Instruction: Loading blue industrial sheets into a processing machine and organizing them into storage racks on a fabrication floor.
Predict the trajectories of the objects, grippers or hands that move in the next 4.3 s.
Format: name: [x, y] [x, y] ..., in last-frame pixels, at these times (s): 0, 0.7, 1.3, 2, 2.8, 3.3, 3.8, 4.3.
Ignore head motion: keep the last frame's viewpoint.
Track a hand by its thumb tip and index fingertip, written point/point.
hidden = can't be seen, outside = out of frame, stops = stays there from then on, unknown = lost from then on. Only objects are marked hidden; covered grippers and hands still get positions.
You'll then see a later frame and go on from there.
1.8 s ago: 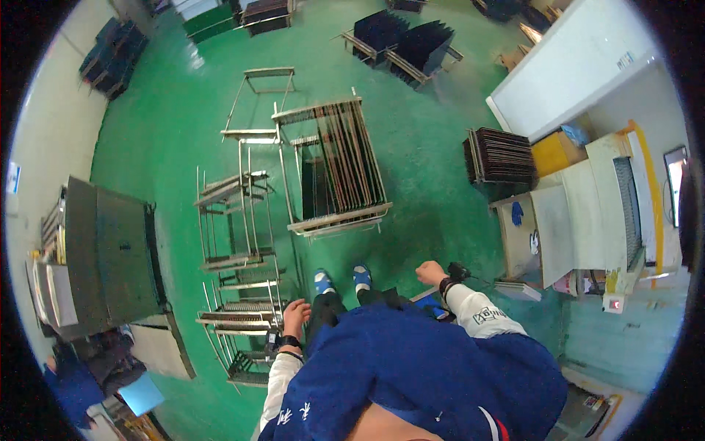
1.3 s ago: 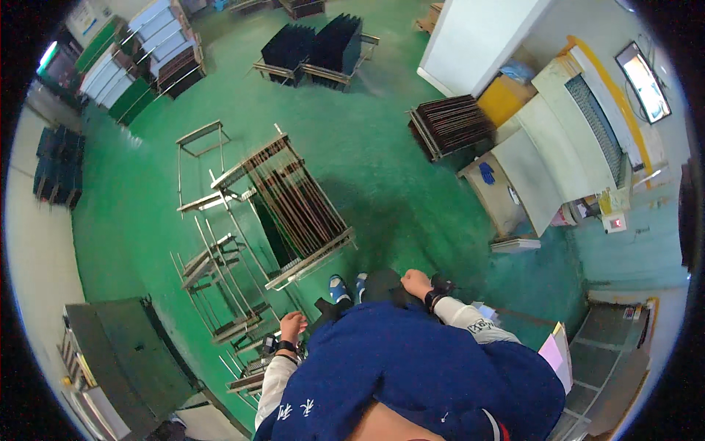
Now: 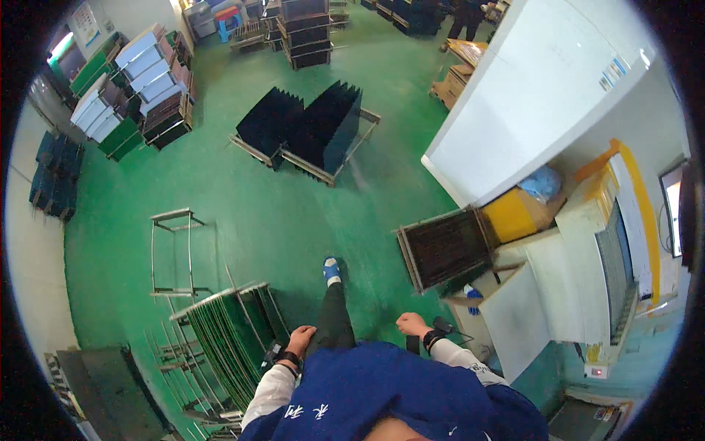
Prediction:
blue sheet: hidden outside outside outside outside [451, 48] [584, 183] [636, 256]
white paper form: hidden hidden hidden [381, 7] [406, 29] [403, 109] [420, 132] [401, 170]
left hand: [313, 329]/[313, 329] [281, 238]/[282, 240] [303, 209]/[301, 219] [271, 192]/[270, 204] [342, 33]/[334, 25] [377, 85]/[375, 90] [392, 110]/[395, 112] [386, 154]/[387, 154]
right hand: [398, 322]/[400, 325] [384, 224]/[385, 228] [392, 170]/[393, 173] [406, 55]/[400, 66] [423, 96]/[426, 95] [437, 168]/[441, 173] [524, 294]/[520, 298] [589, 339]/[588, 336]

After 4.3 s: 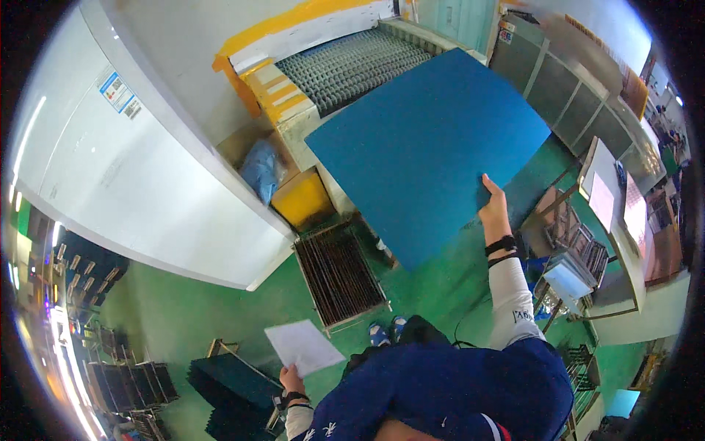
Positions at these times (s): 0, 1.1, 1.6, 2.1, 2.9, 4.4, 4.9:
blue sheet: [427, 149] [369, 54] [363, 57] [354, 57] stops
white paper form: [303, 346] [341, 316] [345, 298] [353, 294] [382, 222] [606, 192] [601, 187]
left hand: [293, 366]/[293, 364] [341, 323]/[335, 334] [345, 304]/[338, 317] [350, 293]/[342, 307] [372, 225]/[368, 221] [494, 224]/[490, 223] [476, 263]/[471, 265]
right hand: [485, 175]/[482, 176] [384, 72]/[381, 76] [370, 79]/[374, 69] [359, 75]/[361, 65] [406, 141]/[403, 142] [606, 218]/[607, 217] [579, 198]/[580, 194]

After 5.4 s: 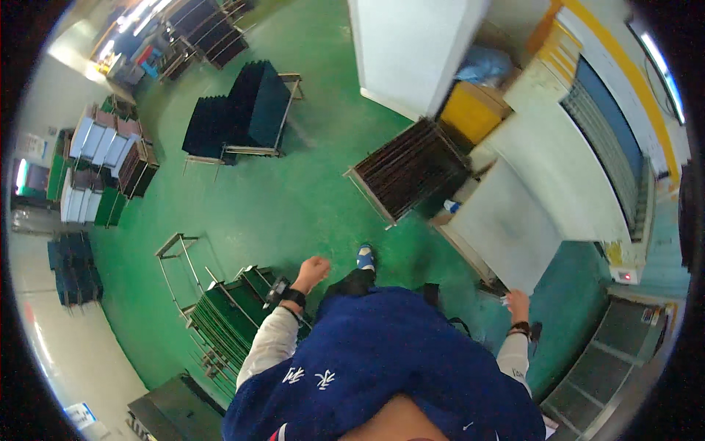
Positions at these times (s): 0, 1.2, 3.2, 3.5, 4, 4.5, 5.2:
metal rack of blue sheets: [262, 108] [262, 108] [272, 114] [272, 114] [262, 98] [287, 138] [307, 207]
left hand: [329, 265]/[329, 265] [234, 181]/[237, 182] [248, 166]/[249, 171] [236, 158]/[237, 163] [200, 120]/[201, 126] unknown
right hand: [509, 294]/[509, 296] [325, 96]/[328, 99] [292, 64]/[292, 66] [303, 64]/[304, 66] [319, 53]/[321, 55] [349, 93]/[352, 93] [358, 314]/[364, 314]

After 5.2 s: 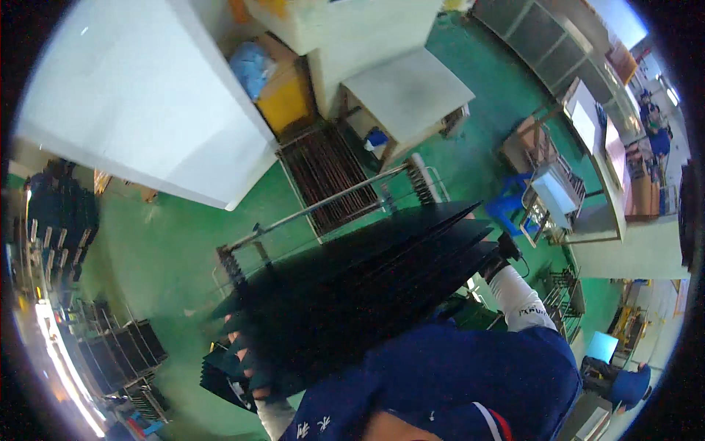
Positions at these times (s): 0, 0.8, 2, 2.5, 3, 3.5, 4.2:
metal rack of blue sheets: [352, 281] [455, 181] [431, 68] [437, 52] [433, 49] stops
blue sheet: hidden hidden [451, 95] [451, 89] [444, 71] [440, 75] outside
right hand: [474, 241]/[473, 237] [536, 186]/[535, 185] [472, 61]/[468, 60] [484, 47]/[483, 51] [476, 34]/[471, 24] [473, 43]/[472, 43] outside

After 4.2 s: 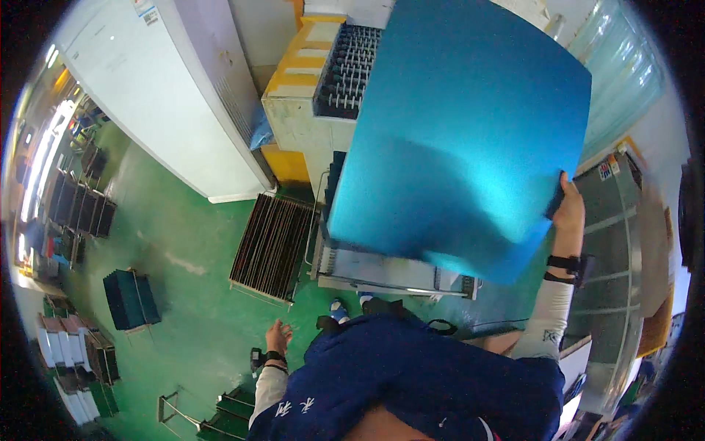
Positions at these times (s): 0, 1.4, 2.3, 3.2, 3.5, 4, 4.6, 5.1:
blue sheet: [463, 143] [418, 70] [416, 56] stops
blue sheet: [404, 239] [404, 239] [404, 239] [407, 241] [401, 239] [388, 243] stops
left hand: [278, 321]/[282, 322] [287, 337]/[294, 338] [283, 331]/[287, 331] [290, 347]/[291, 346] [293, 342]/[292, 341] [290, 309]/[284, 294] [304, 319]/[303, 318] [332, 325]/[331, 323]
right hand: [565, 172]/[557, 170] [421, 102]/[426, 90] [488, 140]/[493, 138] [415, 232]/[425, 228] [415, 231]/[425, 225] [419, 223]/[431, 203] stops

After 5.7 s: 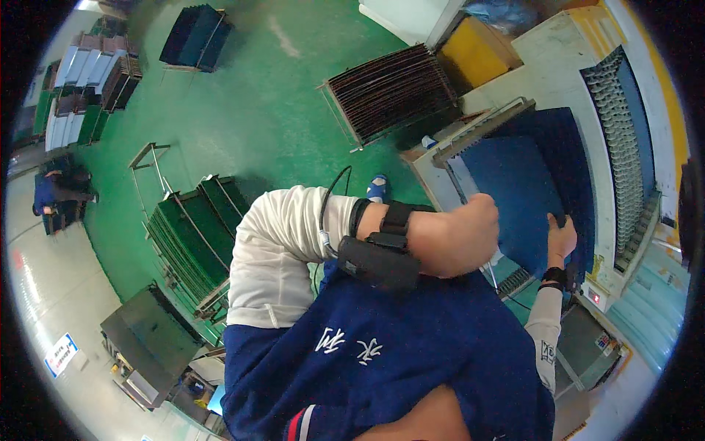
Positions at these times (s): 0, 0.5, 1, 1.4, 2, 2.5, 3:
blue sheet: [515, 198] [524, 211] [523, 207] [524, 206] [543, 213] [616, 220] [621, 185]
left hand: [459, 253]/[467, 242] [525, 227]/[523, 224] [534, 156]/[534, 170] [531, 174]/[528, 184] [340, 210]/[335, 213] [376, 167]/[376, 170] [367, 181]/[365, 181]
right hand: [551, 215]/[567, 215] [552, 214]/[567, 216] [551, 215]/[567, 215] [550, 215]/[564, 215] [560, 240]/[566, 247] [625, 310]/[630, 303] [612, 250]/[609, 249]

